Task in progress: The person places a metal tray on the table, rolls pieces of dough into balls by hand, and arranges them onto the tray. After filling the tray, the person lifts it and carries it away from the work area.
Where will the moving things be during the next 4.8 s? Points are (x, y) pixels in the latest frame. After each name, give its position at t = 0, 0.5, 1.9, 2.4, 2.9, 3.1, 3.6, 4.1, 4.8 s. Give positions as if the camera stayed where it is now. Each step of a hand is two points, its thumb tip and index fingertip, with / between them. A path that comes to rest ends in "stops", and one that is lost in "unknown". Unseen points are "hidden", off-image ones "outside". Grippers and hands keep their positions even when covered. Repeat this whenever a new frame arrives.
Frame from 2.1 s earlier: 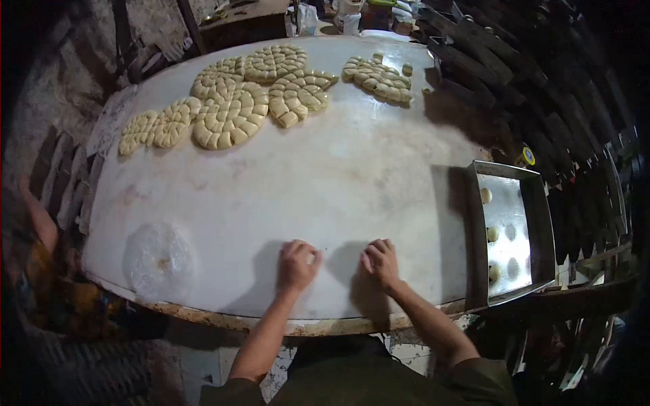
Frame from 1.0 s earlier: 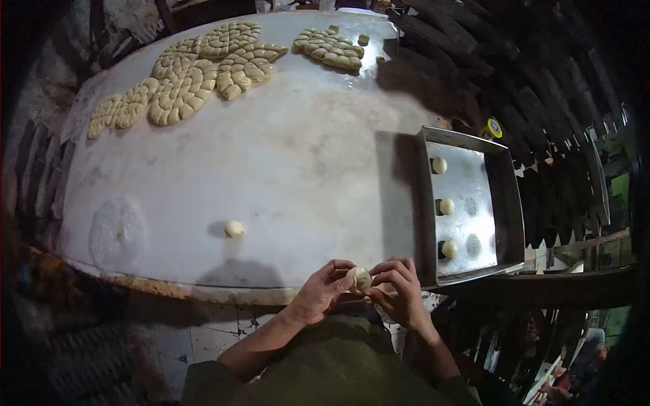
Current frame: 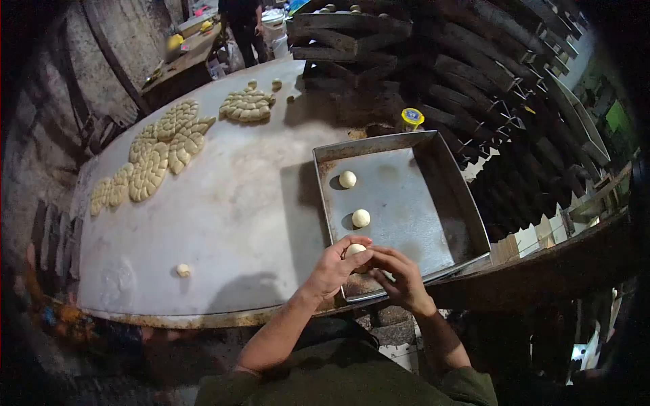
round dough ball: (355, 253) (404, 219) hidden hidden (399, 209) stops
round dough ball: (183, 270) (183, 270) (183, 270) hidden hidden hidden hidden hidden (399, 260)
left hand: (367, 252)/(370, 241) (408, 224)/(411, 208) (169, 337)/(177, 338) (140, 293)/(144, 294) (156, 292)/(158, 293) (163, 301)/(166, 302) (220, 325)/(221, 325) (213, 320)/(213, 318) (258, 302)/(259, 297)
right hand: (372, 269)/(370, 253) (434, 270)/(437, 259) (175, 264)/(179, 261) (186, 272)/(185, 267) (226, 289)/(222, 281) (225, 263)/(225, 259) (252, 286)/(249, 280) (277, 280)/(276, 274) (391, 265)/(396, 251)

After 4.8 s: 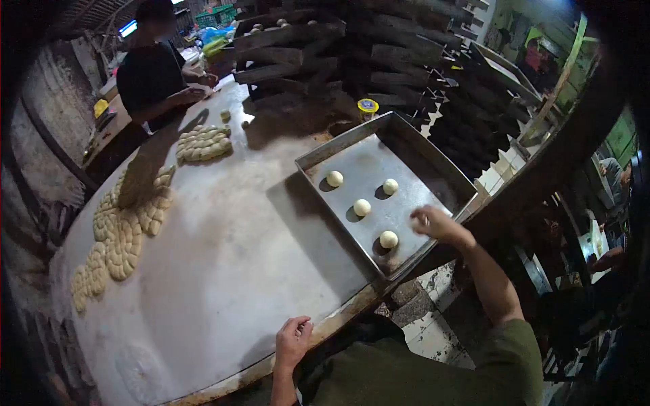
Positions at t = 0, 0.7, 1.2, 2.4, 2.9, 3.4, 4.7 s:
round dough ball: hidden hidden hidden (192, 369) (200, 362) (188, 340) hidden
left hand: (311, 322)/(308, 317) (229, 335)/(224, 332) (172, 341)/(156, 338) (195, 363)/(190, 364) (208, 356)/(202, 354) (193, 336)/(187, 336) (213, 337)/(210, 340)
right hand: (412, 232)/(408, 219) (411, 224)/(404, 208) (182, 186)/(191, 188) (278, 303)/(281, 300) (288, 311)/(290, 306) (260, 298)/(262, 295) (265, 304)/(262, 300)

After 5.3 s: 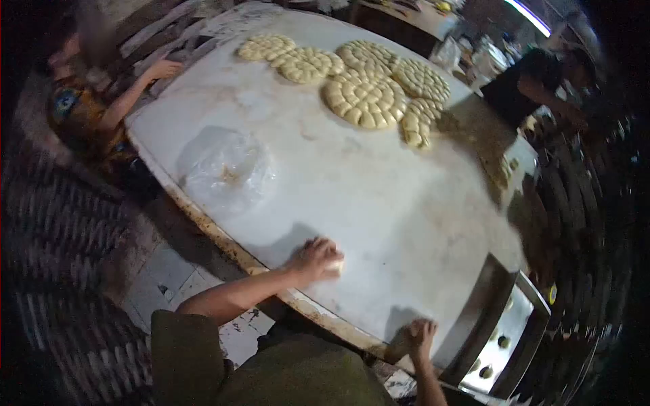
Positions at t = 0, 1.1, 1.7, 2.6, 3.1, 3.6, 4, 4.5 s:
round dough ball: hidden (420, 331) (469, 326) (519, 316) stops
round dough ball: (334, 265) (336, 249) (344, 261) (411, 323) hidden hidden hidden hidden
round dough ball: hidden hidden hidden hidden hidden (412, 131) (349, 259) (346, 269)
left hand: (343, 273)/(342, 263) (347, 257)/(343, 246) (340, 267)/(347, 253) (402, 327)/(406, 314) (382, 247)/(382, 232) (422, 140)/(421, 130) (347, 262)/(343, 254) (355, 272)/(350, 267)
right hand: (402, 326)/(410, 316) (416, 329)/(424, 320) (406, 384)/(408, 375) (517, 317)/(528, 310) (382, 320)/(387, 316) (401, 330)/(405, 329) (403, 334)/(410, 332) (423, 312)/(426, 312)

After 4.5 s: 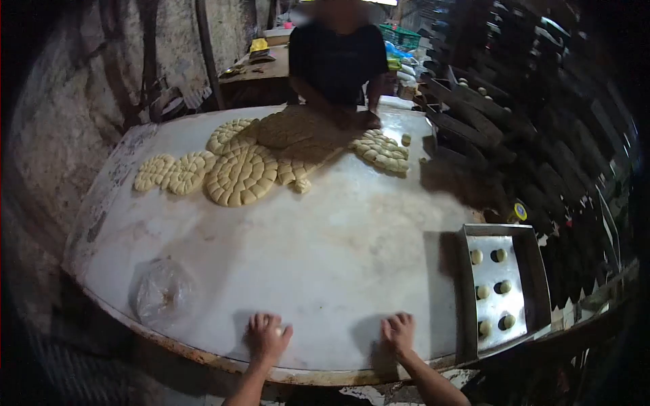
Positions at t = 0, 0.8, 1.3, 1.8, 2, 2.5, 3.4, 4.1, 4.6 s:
round dough ball: (276, 331) hidden hidden (304, 338) (300, 325) (487, 292) (522, 284) stops
round dough ball: hidden hidden hidden hidden hidden hidden hidden (309, 178) (337, 324)
round dough ball: hidden hidden hidden hidden hidden hidden hidden (303, 182) (333, 303)
small unshaped dough piece: hidden hidden hidden hidden hidden hidden hidden (324, 181) (340, 300)
left hand: (294, 328)/(288, 326) (306, 313)/(301, 314) (319, 322)/(312, 322) (316, 334)/(313, 331) (310, 329)/(307, 326) (498, 301)/(496, 287) (477, 256)/(478, 238) (223, 276)/(214, 267) (291, 294)/(287, 284)
right hand: (384, 325)/(388, 323) (380, 334)/(384, 325) (366, 330)/(368, 325) (367, 347)/(372, 343) (395, 366)/(399, 357) (524, 311)/(532, 304) (469, 334)/(469, 322) (296, 165)/(307, 171) (334, 293)/(336, 290)

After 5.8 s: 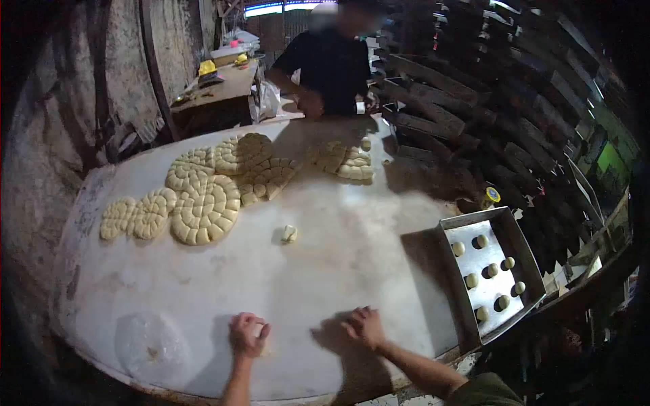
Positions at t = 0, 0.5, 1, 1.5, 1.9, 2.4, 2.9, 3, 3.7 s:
round dough ball: hidden hidden hidden hidden (390, 321) hidden hidden hidden (493, 232)
round dough ball: (256, 329) (288, 329) (277, 328) (265, 326) (277, 322) (296, 346) (267, 352) (272, 348) (276, 355)
left hand: (275, 330)/(265, 328) (296, 332)/(287, 327) (298, 349)/(293, 348) (280, 329)/(275, 325) (286, 324)/(281, 320) (298, 337)/(291, 334) (283, 345)/(275, 344) (285, 340)/(276, 337) outside
right hand: (345, 328)/(350, 320) (339, 330)/(341, 324) (359, 358)/(354, 347) (386, 336)/(387, 332) (384, 323)/(385, 318) (370, 337)/(370, 330) (395, 343)/(391, 331) (395, 348)/(390, 334) (490, 230)/(491, 225)

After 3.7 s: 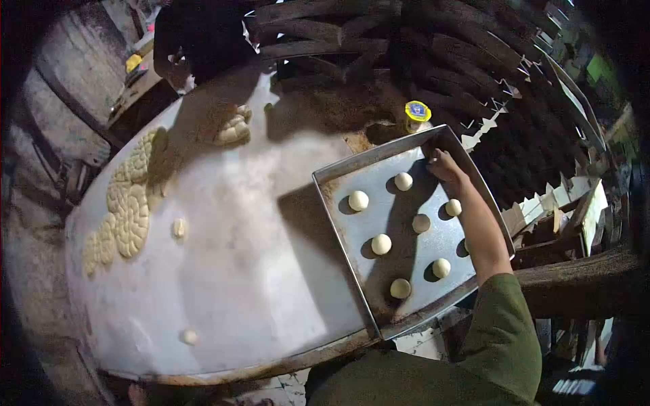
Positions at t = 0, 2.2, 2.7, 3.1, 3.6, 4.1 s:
metal tray with dark round marks: hidden hidden hidden outside outside (444, 270)
right hand: (429, 158)/(430, 150) outside outside outside outside/(479, 405) (489, 287)/(488, 268)

